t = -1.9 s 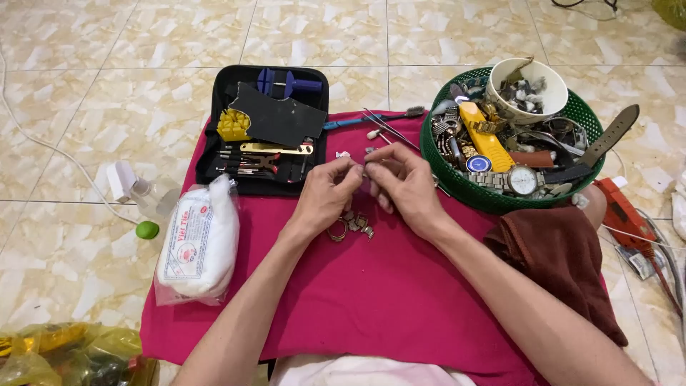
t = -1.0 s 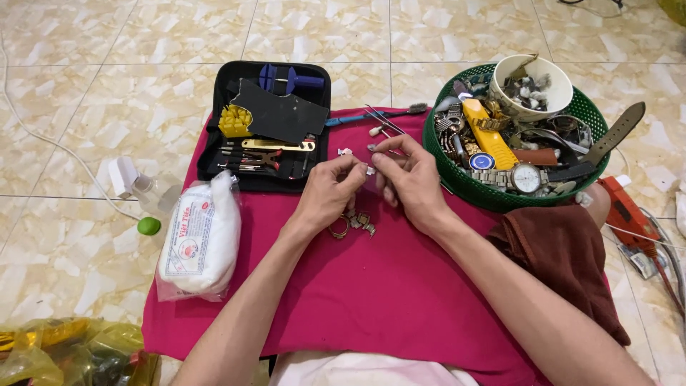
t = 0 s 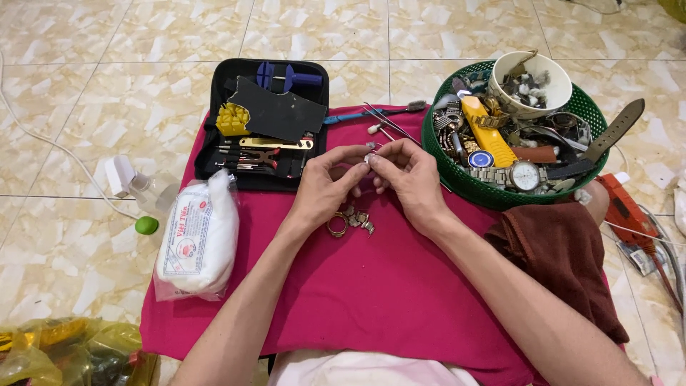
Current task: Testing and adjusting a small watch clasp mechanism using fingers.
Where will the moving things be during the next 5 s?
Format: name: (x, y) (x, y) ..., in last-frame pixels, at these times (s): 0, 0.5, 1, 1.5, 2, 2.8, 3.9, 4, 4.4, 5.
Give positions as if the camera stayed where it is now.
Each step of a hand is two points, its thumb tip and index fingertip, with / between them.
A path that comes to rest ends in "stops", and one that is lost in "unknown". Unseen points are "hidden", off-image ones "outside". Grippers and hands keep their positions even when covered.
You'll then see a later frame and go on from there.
left hand: (363, 169)/(368, 152) (356, 168)/(366, 153) (363, 168)/(365, 162) (358, 166)/(365, 177) (360, 166)/(366, 180) (360, 167)/(369, 174) stops

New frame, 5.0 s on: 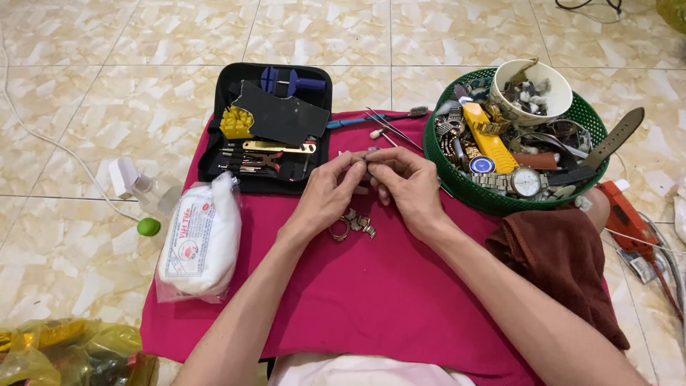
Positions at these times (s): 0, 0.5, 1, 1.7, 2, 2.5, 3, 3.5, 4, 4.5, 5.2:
small silver watch clasp piece: (367, 162) (369, 166) (369, 165) (356, 159) (352, 160) (354, 157) (352, 156) (356, 159) stops
small steel scissors: (435, 182) (435, 182) (435, 182) (435, 182) (390, 160) (388, 162) (385, 160) (385, 162) (376, 165) (382, 167) (374, 163)
left hand: (365, 166)/(373, 173) (364, 165)/(373, 173) (362, 165)/(372, 173) (353, 162)/(359, 168) (350, 162)/(354, 167) (350, 156)/(355, 164) (346, 156)/(349, 158) (350, 161)/(350, 153) (356, 168)/(364, 149) (352, 159)/(362, 147) (360, 168)/(360, 146)
right hand: (374, 169)/(368, 157) (378, 167)/(374, 156) (378, 165)/(373, 156) (382, 172)/(367, 162) (389, 166)/(396, 156) (391, 161)/(396, 158) (389, 160)/(391, 163) (392, 164)/(390, 157) (383, 174)/(379, 168) stops

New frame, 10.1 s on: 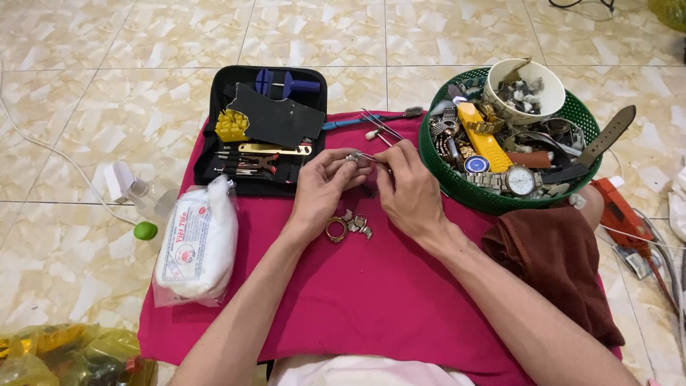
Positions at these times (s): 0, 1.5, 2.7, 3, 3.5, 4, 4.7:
right hand: (381, 167)/(376, 162) (377, 168)/(370, 161) (372, 170)/(364, 165) (372, 168)/(365, 164) (371, 171)/(363, 165) (383, 164)/(378, 160) (388, 166)/(384, 159)

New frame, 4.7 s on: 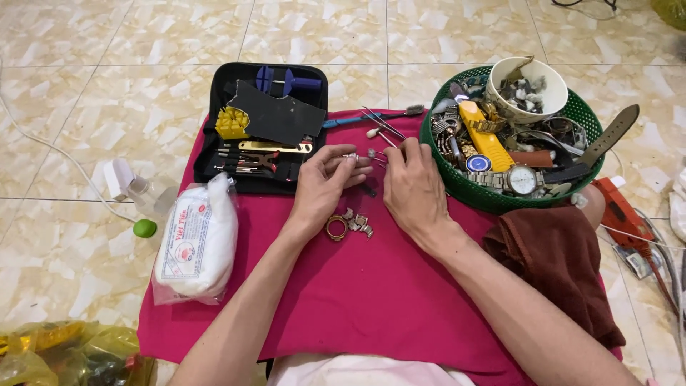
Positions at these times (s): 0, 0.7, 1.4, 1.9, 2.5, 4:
small silver watch clasp piece: (350, 157) (347, 151) (352, 154) (359, 160) hidden (368, 164)
small steel scissors: (383, 158) (443, 190) stops
small black sandpaper scrap: (369, 191) hidden hidden (374, 165) hidden (371, 165)
left hand: (350, 160)/(355, 145) (346, 156)/(349, 143) (349, 160)/(355, 146) (355, 163)/(362, 152) (362, 164)/(364, 158) (363, 169)/(366, 158)
right hand: (391, 164)/(387, 157) (354, 199)/(354, 196) (373, 183)/(360, 181) (378, 168)/(373, 160) (389, 165)/(382, 160) (377, 167)/(373, 159)

